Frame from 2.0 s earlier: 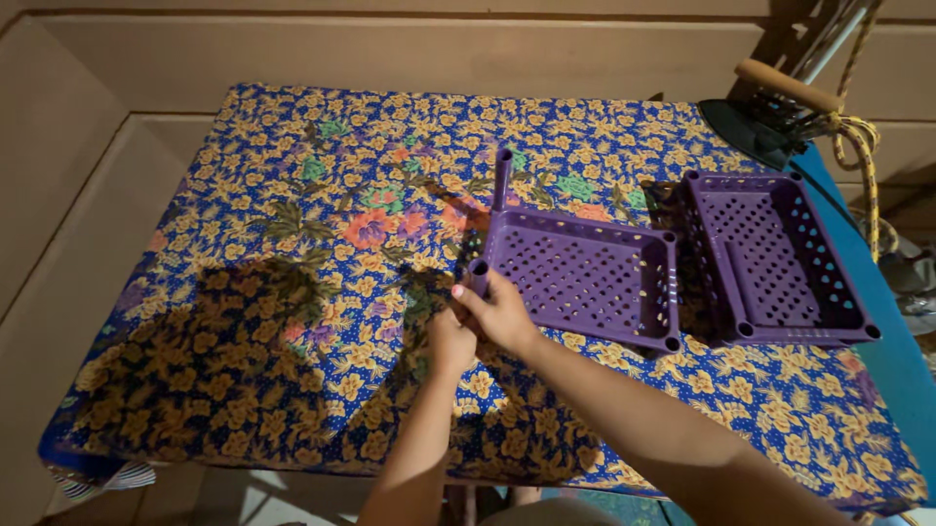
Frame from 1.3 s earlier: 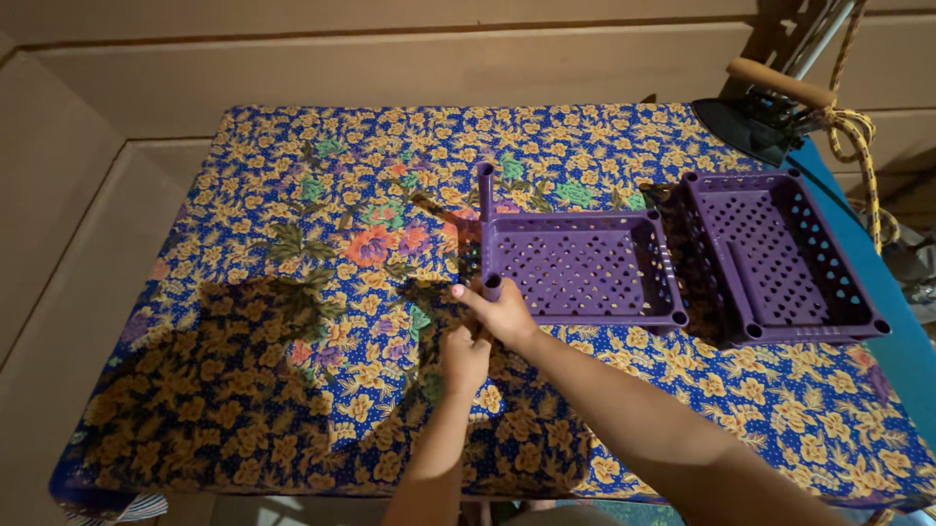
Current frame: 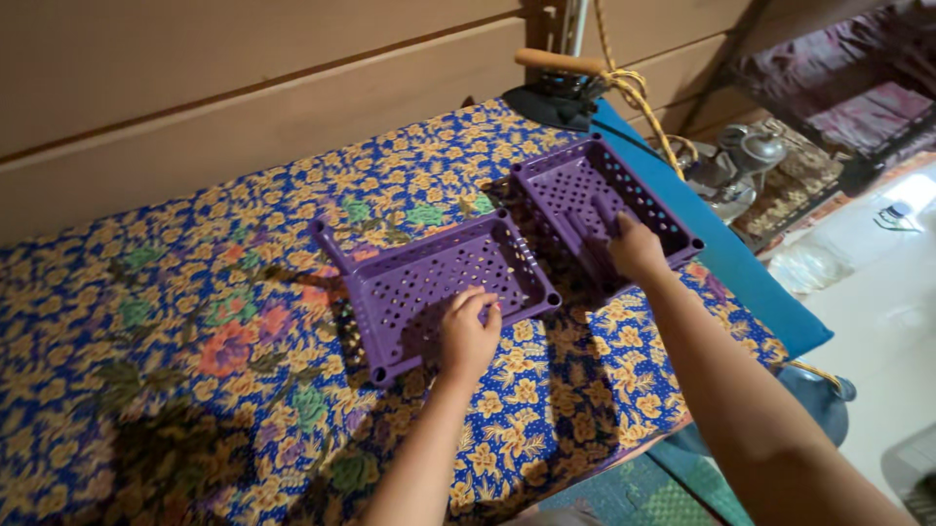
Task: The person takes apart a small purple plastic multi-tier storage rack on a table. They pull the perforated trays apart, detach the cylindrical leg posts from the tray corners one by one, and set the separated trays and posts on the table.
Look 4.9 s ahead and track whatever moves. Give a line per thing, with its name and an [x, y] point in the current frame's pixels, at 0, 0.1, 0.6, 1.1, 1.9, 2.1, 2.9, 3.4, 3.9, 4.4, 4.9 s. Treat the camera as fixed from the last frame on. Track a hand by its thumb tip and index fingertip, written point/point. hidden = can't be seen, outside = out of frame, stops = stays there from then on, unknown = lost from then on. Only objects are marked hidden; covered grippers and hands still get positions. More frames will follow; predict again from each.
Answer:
purple perforated plastic tray: [443, 292] [441, 297] [449, 292] [477, 283] [503, 296] [505, 296] [482, 305] [456, 309] [448, 309] [440, 303] [424, 308]
long purple plastic post: [608, 222] [603, 235] [584, 230] [600, 241] stops
long purple plastic post: [332, 247] [332, 247] [332, 247] [332, 247] [361, 258] [362, 258] [449, 207] [625, 221] [611, 236] stops
short purple plastic leg: hidden hidden hidden hidden hidden hidden hidden hidden hidden [560, 316] [547, 290]
short purple plastic leg: hidden hidden hidden hidden hidden hidden hidden hidden hidden [367, 390] [344, 389]
left hand: [495, 304]/[493, 296] [497, 306]/[495, 299] [467, 303]/[465, 295] [379, 292]/[355, 277] [409, 310]/[386, 288] [413, 314]/[390, 288] [418, 297]/[397, 279] [542, 312]/[534, 297] [553, 334]/[546, 315] [535, 312]/[528, 309] [525, 293]/[519, 280]
right hand: [613, 235]/[617, 207] [615, 239]/[609, 218] [586, 228]/[587, 213] [393, 272]/[391, 235] [358, 260]/[368, 265] [358, 256]/[369, 265] [460, 227]/[461, 207] [630, 226]/[634, 214] [609, 247]/[615, 232] [547, 322]/[548, 302] [535, 288]/[540, 278]

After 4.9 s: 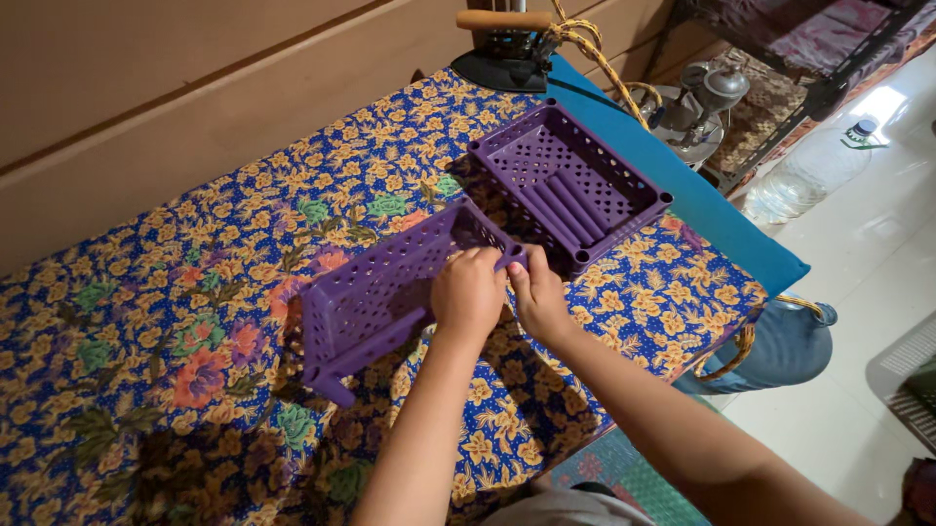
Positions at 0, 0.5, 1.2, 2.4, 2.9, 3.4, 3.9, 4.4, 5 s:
purple perforated plastic tray: [404, 300] [396, 290] [427, 290] [415, 287] [392, 299] [408, 256] [477, 219] [501, 206] [500, 217]
short purple plastic leg: [524, 264] [547, 259] [607, 216] [632, 196] stops
short purple plastic leg: hidden hidden hidden [517, 214] [485, 239] [527, 240] [622, 205] [602, 207] [608, 205]
short purple plastic leg: [336, 393] [340, 391] [355, 379] hidden hidden hidden hidden hidden hidden
left hand: [504, 268]/[496, 256] [498, 263]/[487, 255] [526, 308]/[522, 302] [497, 280]/[481, 287] [476, 279]/[462, 262] [493, 270]/[488, 254] [540, 278]/[549, 265] [556, 271]/[565, 264] [542, 304]/[551, 296]
right hand: [513, 262]/[518, 250] [542, 268]/[545, 242] [591, 220]/[604, 197] [515, 197]/[500, 213] [482, 243]/[479, 224] [529, 249]/[529, 214] [606, 220]/[622, 187] [583, 218]/[592, 199] [587, 149]/[582, 131]

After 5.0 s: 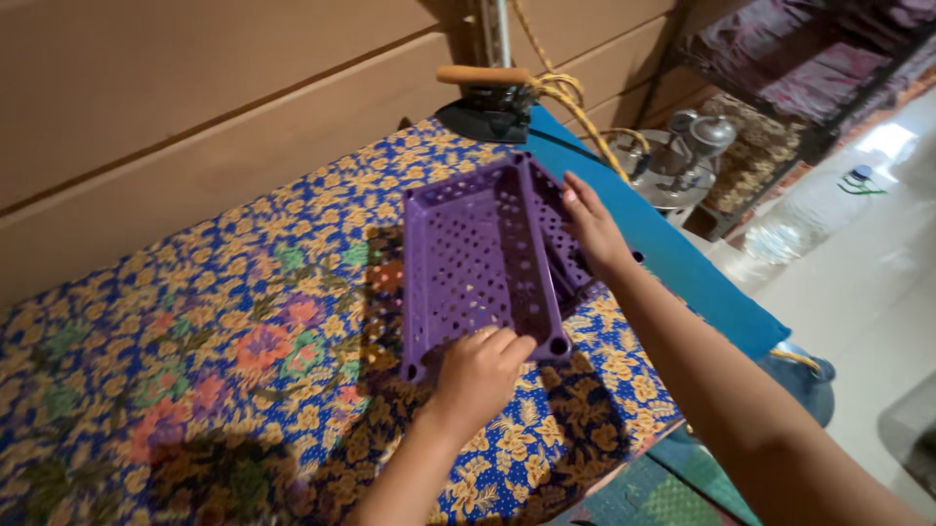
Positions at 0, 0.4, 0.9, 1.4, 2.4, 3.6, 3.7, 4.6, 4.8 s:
purple perforated plastic tray: [477, 266] [439, 301] [418, 310] [381, 339] [463, 276] [476, 270] [474, 273] [424, 273] [402, 287]
short purple plastic leg: hidden [512, 204] [492, 226] [489, 259] hidden hidden hidden hidden [586, 266]
left hand: [517, 356]/[527, 348] [427, 395]/[436, 386] [304, 344]/[300, 306] [462, 281]/[478, 234] [515, 334]/[527, 314] [552, 275]/[547, 270] [553, 283]/[547, 281] [483, 332]/[486, 324] [459, 354]/[461, 350]
right hand: [571, 196]/[568, 177] [513, 197]/[504, 202] [495, 218]/[504, 221] [485, 256]/[483, 255] [584, 202]/[568, 187] [582, 265]/[583, 248] [576, 271]/[577, 254] [553, 248]/[562, 225] [486, 250]/[497, 218]

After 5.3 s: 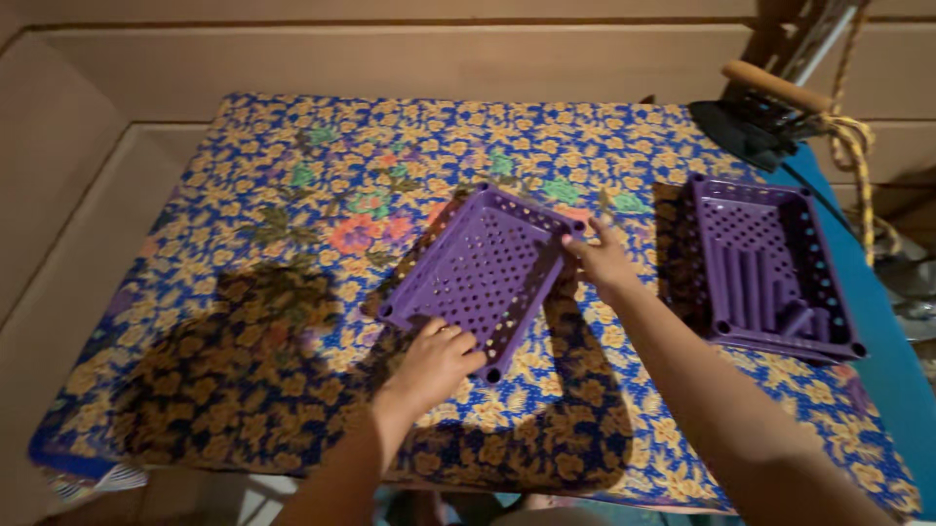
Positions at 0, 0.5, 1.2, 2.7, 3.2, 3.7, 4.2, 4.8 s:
purple perforated plastic tray: [480, 278] [464, 289] [463, 290] [636, 215] [712, 231] [687, 267] [649, 306] [653, 323]
short purple plastic leg: [799, 321] [799, 321] [799, 321] [757, 305] [769, 347] [879, 358] [872, 301] [865, 330]
left hand: [466, 365]/[475, 363] [372, 339]/[369, 318] [389, 308]/[383, 297] [564, 267]/[526, 217] [623, 270]/[588, 217] [587, 297]/[552, 237] [541, 336]/[517, 274] [531, 343]/[532, 317]
right hand: [565, 237]/[591, 217] [537, 259]/[552, 256] [544, 314]/[562, 316] [732, 320]/[754, 308] [734, 355]/[761, 355] [834, 364]/[853, 342] [840, 335]/[850, 299] [855, 340]/[833, 310]

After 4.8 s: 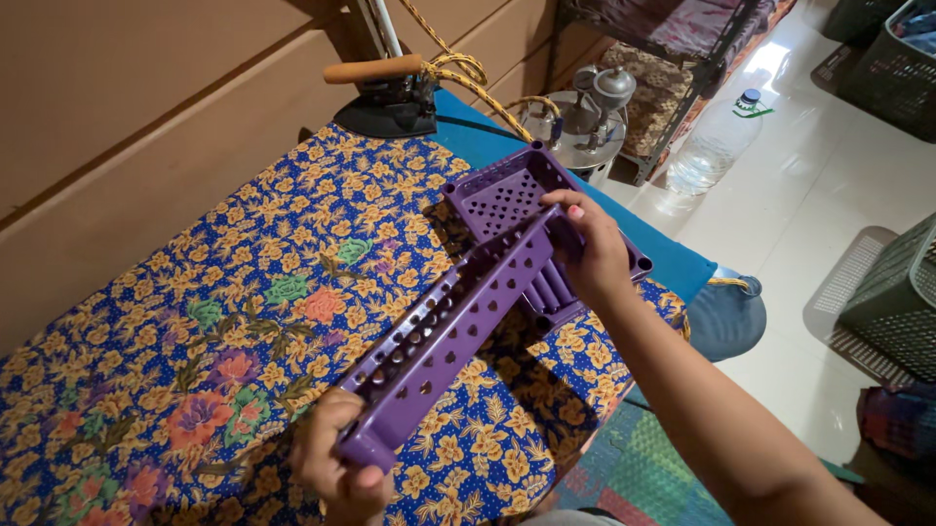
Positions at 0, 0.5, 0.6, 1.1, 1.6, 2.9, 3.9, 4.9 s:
purple perforated plastic tray: [450, 329] [449, 333] [444, 327] [429, 286] [465, 263] [476, 261] [348, 272] [162, 413]
short purple plastic leg: hidden hidden hidden hidden hidden hidden [593, 236] [337, 434]
short purple plastic leg: hidden hidden hidden hidden [581, 253] [545, 291] [462, 262] [462, 262]
short purple plastic leg: [563, 222] [549, 225] [541, 220] [491, 178] [497, 160] [501, 162] [470, 184] [163, 300]
left hand: [364, 472]/[361, 418] [389, 462]/[378, 426] [381, 445]/[380, 416] [433, 407]/[401, 379] [513, 355]/[476, 344] [518, 310]/[520, 281] [418, 319]/[407, 303] [238, 465]/[205, 457]
right hand: [574, 211]/[548, 199] [560, 203]/[530, 201] [553, 196]/[524, 189] [594, 249]/[595, 240] [580, 255]/[588, 243] [540, 294]/[536, 271] [597, 252]/[602, 225] [320, 480]/[306, 448]

